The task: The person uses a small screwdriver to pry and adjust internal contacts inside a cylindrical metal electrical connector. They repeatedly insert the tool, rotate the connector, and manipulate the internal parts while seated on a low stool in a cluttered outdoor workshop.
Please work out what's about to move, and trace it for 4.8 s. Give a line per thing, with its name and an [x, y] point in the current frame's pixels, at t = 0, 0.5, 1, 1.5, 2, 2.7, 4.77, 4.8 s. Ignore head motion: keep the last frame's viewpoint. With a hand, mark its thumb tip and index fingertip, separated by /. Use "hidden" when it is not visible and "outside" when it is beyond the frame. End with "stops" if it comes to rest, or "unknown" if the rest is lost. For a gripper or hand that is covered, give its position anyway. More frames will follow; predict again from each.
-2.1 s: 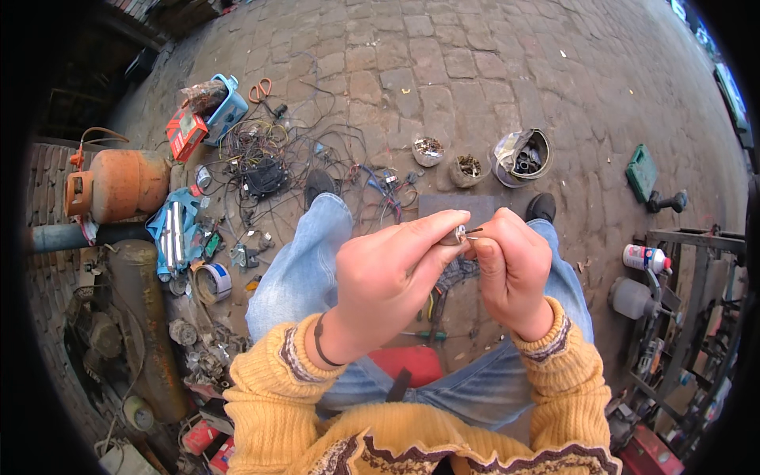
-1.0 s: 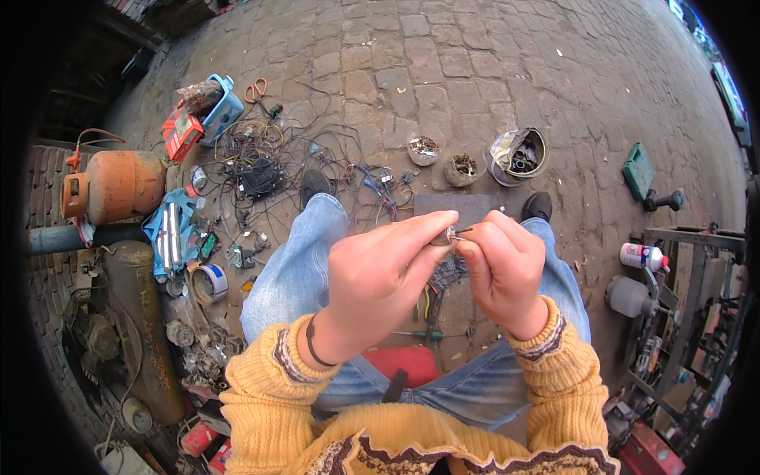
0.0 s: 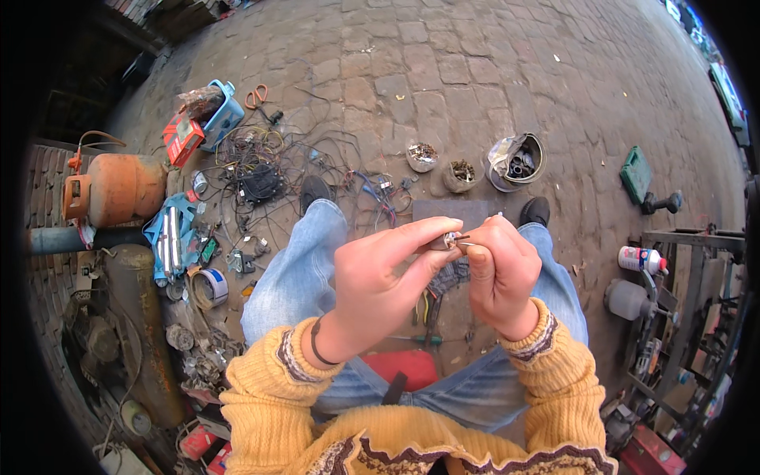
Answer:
black and yellow bent-tip screwdriver: [470, 245] [465, 244] [460, 244] [453, 241] [451, 248] [462, 254] [490, 282] [491, 282]
right hand: [452, 247]/[457, 240] [453, 250]/[453, 235] [444, 252]/[455, 241] [450, 244]/[457, 240] [443, 248]/[452, 250] [449, 261]/[453, 250] [503, 225]/[482, 248] [497, 228]/[481, 244]

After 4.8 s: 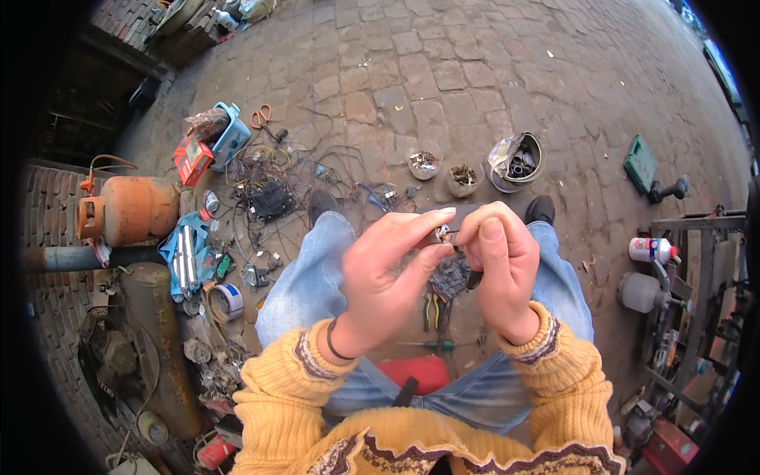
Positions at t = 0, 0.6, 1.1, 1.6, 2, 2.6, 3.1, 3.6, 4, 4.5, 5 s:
small cylindrical metal connector: [441, 234] [435, 231] [436, 227] [415, 203] [389, 191] [398, 200] [403, 220] [409, 227] [398, 207] [422, 222] [429, 231]
black and yellow bent-tip screwdriver: [474, 275] [494, 246] [472, 253] [456, 259] [495, 210] [425, 290] [396, 276] stops
left hand: [442, 251]/[444, 214] [430, 242]/[437, 211] [427, 237]/[440, 208] [414, 214]/[425, 197] [381, 193]/[394, 186] [383, 191]/[406, 191] [409, 223]/[404, 208] [412, 234]/[415, 222] [392, 209]/[403, 191] [422, 228]/[432, 215] [426, 238]/[450, 221]
right hand: [476, 223]/[464, 241] [448, 240]/[451, 226] [450, 224]/[455, 214] [440, 233]/[443, 224] [464, 213]/[460, 213] [420, 253]/[421, 239] [421, 229]/[412, 237] [443, 221]/[432, 227] [452, 208]/[441, 212] [484, 227]/[474, 231] [511, 196]/[497, 195]

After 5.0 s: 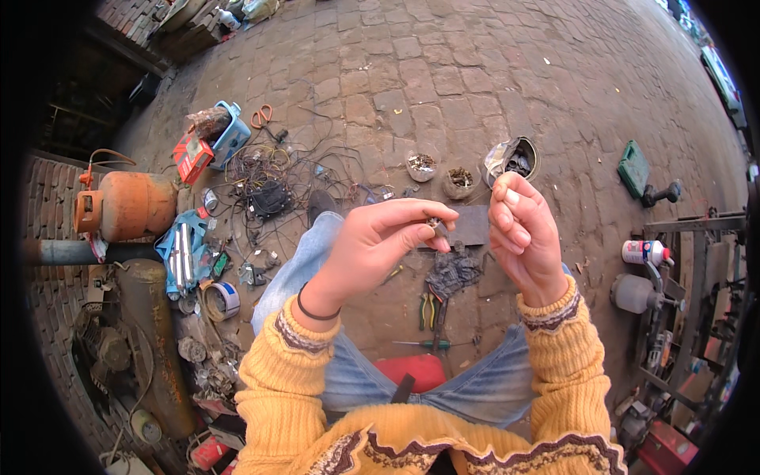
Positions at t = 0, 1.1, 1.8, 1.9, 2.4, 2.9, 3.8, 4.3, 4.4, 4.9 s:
small cylindrical metal connector: [432, 223] [425, 224] [437, 227] [421, 207] [378, 181] [379, 178] [402, 194] [415, 207] [416, 206] [426, 213]
left hand: [429, 230]/[452, 214] [431, 233]/[428, 211] [431, 239]/[441, 213] [420, 218]/[421, 191] [370, 184]/[377, 171] [370, 182]/[381, 168] [391, 194]/[408, 177] [397, 206]/[421, 191] [401, 207]/[421, 191] [418, 224]/[424, 196]
right hand: [509, 191]/[496, 190] [446, 227]/[450, 219] [458, 217]/[461, 212] [459, 218]/[462, 212] [460, 226]/[452, 216] [461, 206]/[458, 204] [470, 208]/[470, 210] [446, 222]/[443, 207] [442, 221]/[441, 208] [448, 219]/[452, 213]

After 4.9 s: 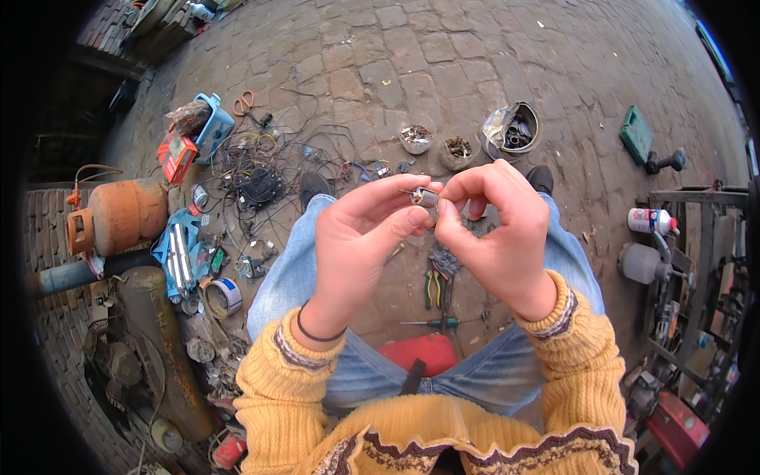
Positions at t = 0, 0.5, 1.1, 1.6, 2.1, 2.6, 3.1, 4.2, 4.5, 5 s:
small cylindrical metal connector: [425, 197] [416, 197] [421, 202] [417, 205] [414, 204] [415, 207] [409, 205] [400, 187] [359, 165] [331, 175]
left hand: [417, 211]/[422, 177] [413, 211]/[414, 177] [417, 217]/[420, 182] [416, 218]/[418, 190] [409, 216]/[410, 187] [406, 220]/[411, 187] [404, 220]/[413, 185] [394, 194]/[399, 168] [355, 173]/[357, 146] [331, 186]/[331, 156]
right hand: [451, 201]/[456, 196] [444, 207]/[449, 201] [446, 209]/[452, 204] [445, 212]/[456, 209] [439, 211]/[451, 206] [439, 211]/[443, 202] [450, 213]/[458, 197] [450, 188]/[456, 172] [445, 200]/[449, 196] [393, 254]/[397, 263]

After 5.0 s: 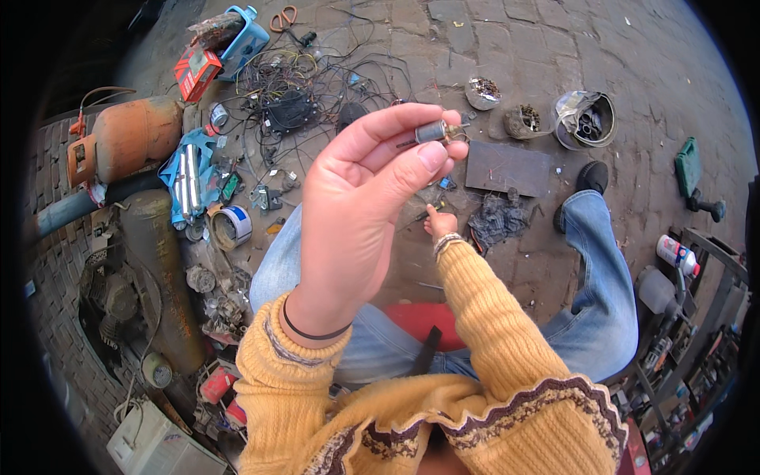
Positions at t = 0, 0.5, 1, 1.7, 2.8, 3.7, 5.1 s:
small cylindrical metal connector: [432, 133] [449, 123] [492, 178] [540, 265] [533, 257] [538, 250] [545, 242]
black and yellow bent-tip screwdriver: [424, 215] [427, 213] [472, 227] [697, 313] [692, 281] hidden [688, 439]
left hand: [432, 150]/[433, 103] [445, 143]/[449, 95] [486, 205]/[498, 153] [529, 276]/[555, 244] [520, 272]/[548, 245] [528, 270]/[543, 230] [533, 259]/[550, 247]
right hand: [424, 206]/[426, 216] [428, 207]/[434, 218] [442, 166]/[448, 155] [712, 341]/[721, 262] [680, 205]/[654, 195] [543, 270]/[563, 254] [568, 234]/[573, 228]

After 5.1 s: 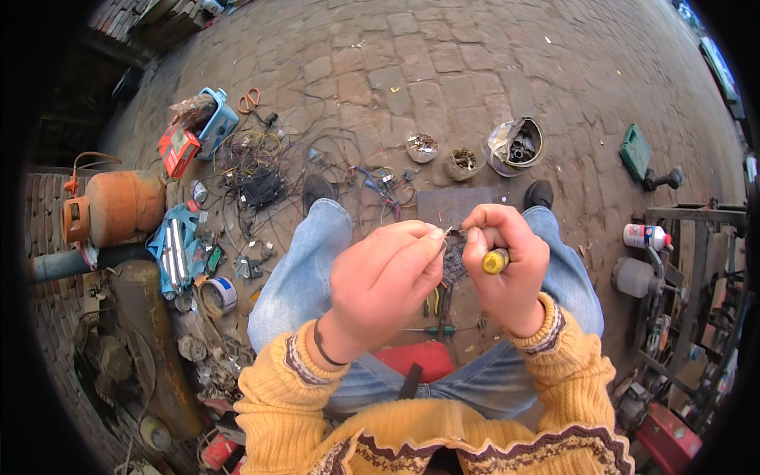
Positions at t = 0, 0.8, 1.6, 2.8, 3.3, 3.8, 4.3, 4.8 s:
small cylindrical metal connector: [441, 234] [401, 191] [434, 221] [418, 218] [414, 215] [411, 206] [421, 211] [426, 180]
black and yellow bent-tip screwdriver: [494, 260] [486, 187] [472, 216] [556, 261] [545, 256] [544, 252] [485, 216] [465, 223]
left hand: [440, 251]/[440, 234] [395, 201]/[406, 182] [415, 231]/[436, 205] [416, 239]/[410, 201] [410, 234]/[407, 196] [405, 225]/[402, 197] [422, 228]/[417, 202] [427, 189]/[419, 170]
right hand: [473, 231]/[473, 223] [469, 192]/[470, 198] [460, 217]/[460, 226] [599, 244]/[548, 252] [577, 241]/[540, 242] [573, 260]/[542, 238] [463, 221]/[457, 202] [454, 184]/[459, 178]

